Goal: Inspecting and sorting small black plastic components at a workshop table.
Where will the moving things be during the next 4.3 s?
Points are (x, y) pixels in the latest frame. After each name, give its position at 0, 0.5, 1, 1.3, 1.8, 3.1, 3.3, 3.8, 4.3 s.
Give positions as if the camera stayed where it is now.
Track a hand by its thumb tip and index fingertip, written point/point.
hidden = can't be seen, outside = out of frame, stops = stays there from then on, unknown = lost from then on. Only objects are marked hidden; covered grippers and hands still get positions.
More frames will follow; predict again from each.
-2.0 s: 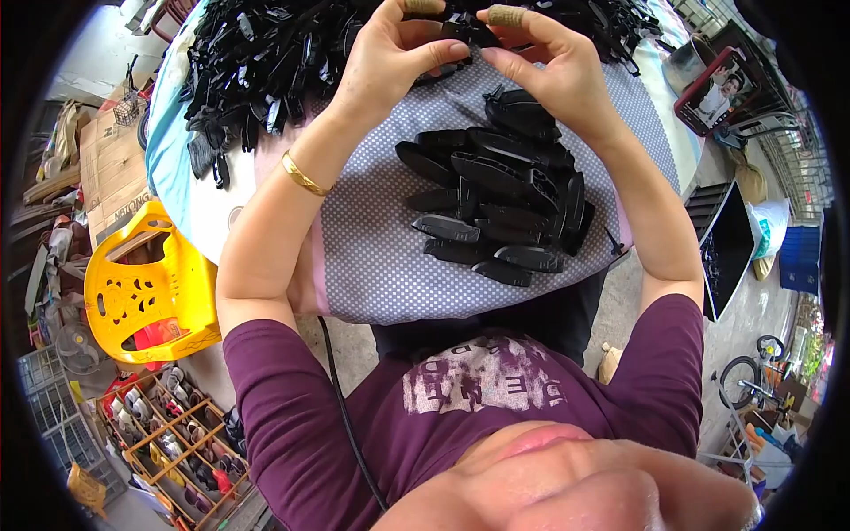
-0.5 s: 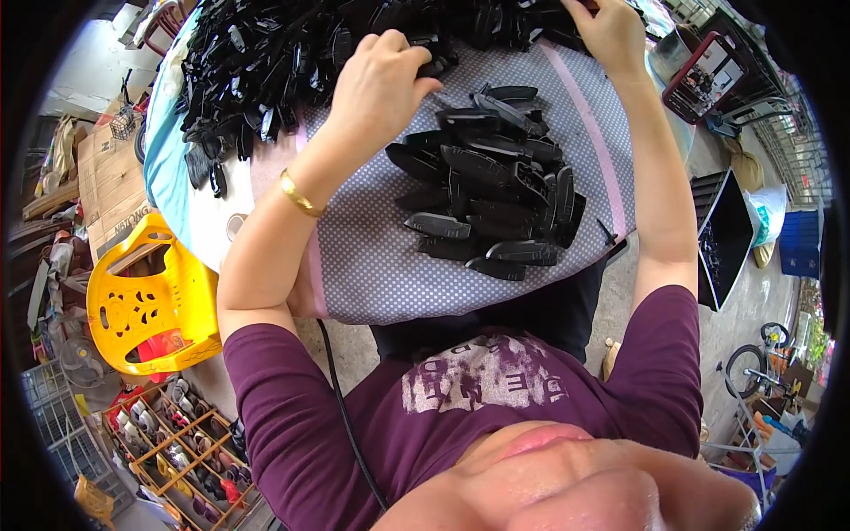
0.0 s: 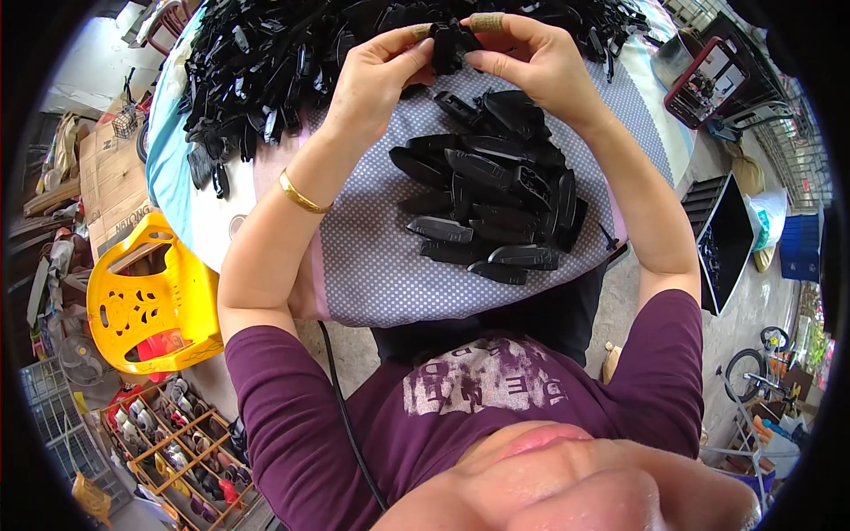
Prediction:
black plastic clip: (448, 46) (451, 44) (458, 39) (464, 51) hidden hidden hidden hidden hidden
black plastic clip: hidden hidden hidden hidden hidden (449, 39) (450, 39) (451, 36) (467, 53)
left hand: (429, 44)/(439, 30) (429, 51)/(450, 30) (437, 36)/(453, 19) (446, 44)/(466, 33) (496, 127)/(511, 88) (418, 38)/(423, 6) (422, 40)/(426, 7) (429, 44)/(429, 8) (436, 46)/(451, 13)
right hand: (471, 57)/(462, 28) (467, 65)/(461, 30) (460, 63)/(464, 35) (461, 81)/(459, 52) (587, 43)/(602, 35) (469, 51)/(467, 30) (466, 52)/(471, 38) (465, 57)/(474, 41) (455, 88)/(452, 53)

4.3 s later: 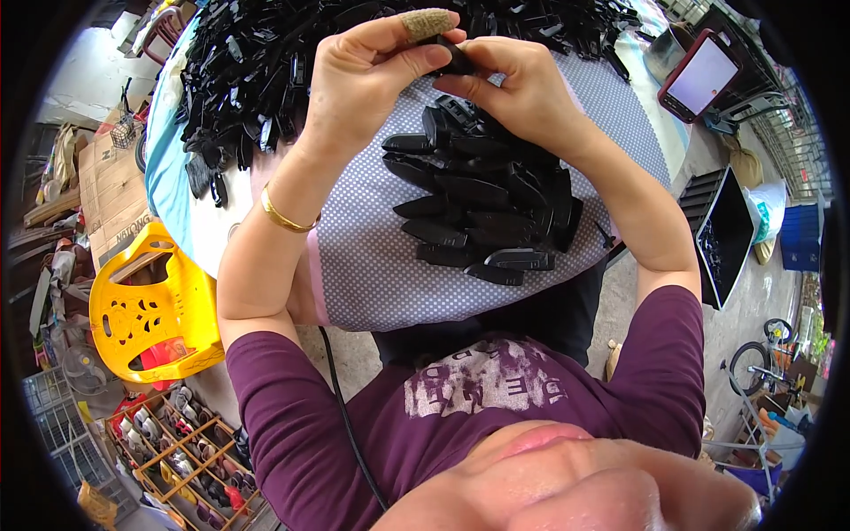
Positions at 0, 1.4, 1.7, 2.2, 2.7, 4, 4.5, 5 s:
black plastic clip: hidden (428, 66) (420, 44) (436, 47) (431, 41) hidden hidden hidden
black plastic clip: hidden hidden hidden hidden hidden hidden (382, 82) (435, 65)
left hand: (423, 52)/(437, 17) (409, 69)/(427, 38) (417, 59)/(414, 25) (431, 59)/(426, 28) (427, 45)/(427, 16) (474, 104)/(479, 83) (375, 93)/(365, 74) (416, 59)/(430, 53)
right hand: (445, 92)/(440, 58) (511, 15)/outside (496, 23)/(495, 15) (460, 46)/(440, 41) (452, 55)/(449, 45) (513, 43)/(504, 29) (490, 51)/(489, 29) (471, 31)/(473, 13)

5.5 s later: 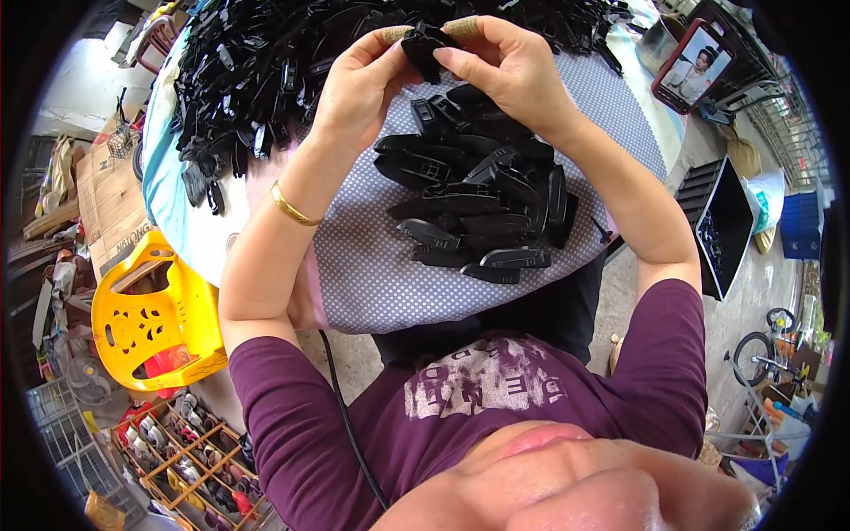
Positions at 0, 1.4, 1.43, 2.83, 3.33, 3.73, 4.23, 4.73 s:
black plastic clip: hidden hidden hidden hidden hidden hidden (332, 105) (385, 39)
left hand: (402, 42)/(416, 34) (458, 112)/(480, 60) (461, 120)/(482, 75) (425, 58)/(416, 31) (405, 53)/(408, 7) (459, 117)/(477, 70) (328, 105)/(307, 96) (375, 42)/(375, 15)
right hand: (440, 60)/(438, 39) (508, 16)/(517, 22) (503, 26)/(518, 30) (447, 40)/(432, 43) (428, 92)/(431, 65) (432, 77)/(417, 54) (430, 87)/(430, 77) (434, 14)/(419, 7)

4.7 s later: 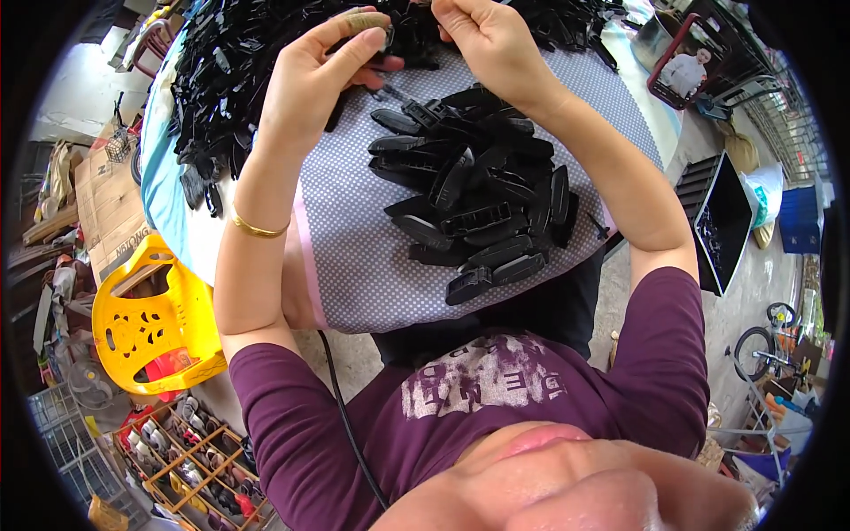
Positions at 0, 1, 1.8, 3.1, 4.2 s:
black plastic clip: (381, 40) (407, 33) (405, 44) hidden hidden
left hand: (371, 43)/(371, 16) (382, 49)/(381, 18) (368, 42)/(380, 15) (386, 53)/(391, 25) (378, 47)/(378, 8)
right hand: (429, 14)/(415, 8) (416, 52)/(412, 21) (401, 78)/(387, 50) (419, 45)/(406, 40) (399, 67)/(401, 53)

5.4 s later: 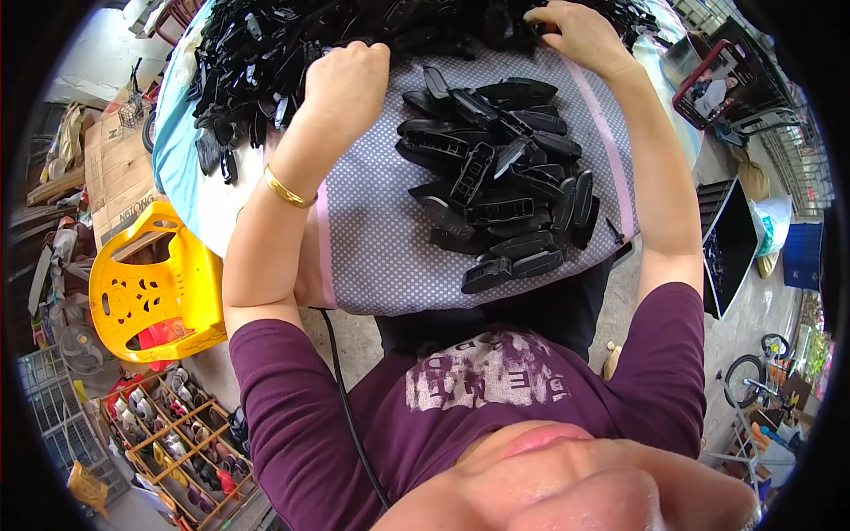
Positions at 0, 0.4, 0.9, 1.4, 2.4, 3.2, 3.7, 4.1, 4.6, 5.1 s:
black plastic clip: hidden (390, 39) (435, 23) (446, 27) hidden hidden hidden hidden hidden hidden
black plastic clip: hidden hidden hidden hidden hidden (517, 45) (470, 19) (451, 20) (455, 18) (470, 60)
left hand: (369, 82)/(367, 73) (401, 49)/(399, 24) (436, 41)/(423, 1) (428, 32)/outside (468, 59)/(467, 2) (502, 61)/(513, 55) (445, 20)/outside (435, 21)/outside (415, 7)/outside (476, 50)/(488, 14)
right hand: (548, 39)/(529, 20) (541, 16)/(539, 9) (463, 27)/(450, 25) (457, 32)/(457, 17) (509, 51)/(524, 31) outside outside/(471, 6) (469, 12)/(461, 15) (448, 42)/(452, 28) (510, 12)/(506, 17)

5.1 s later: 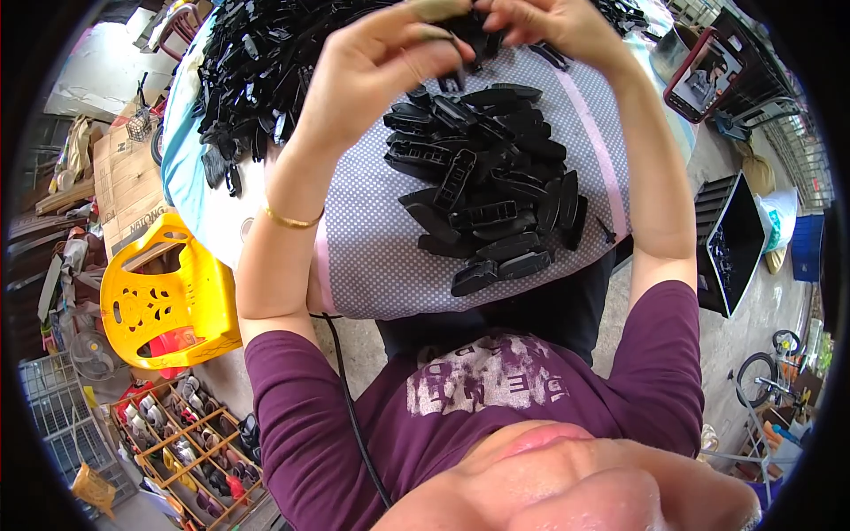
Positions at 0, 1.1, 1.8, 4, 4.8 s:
black plastic clip: hidden (492, 56) (468, 13) hidden hidden
left hand: (455, 58)/(466, 22) (483, 67)/(502, 48) (443, 9)/outside (251, 199)/(233, 186) (297, 134)/(249, 122)
right hand: (494, 18)/(492, 23) outside (475, 11)/(483, 8) (461, 130)/(451, 102) (565, 299)/(540, 280)

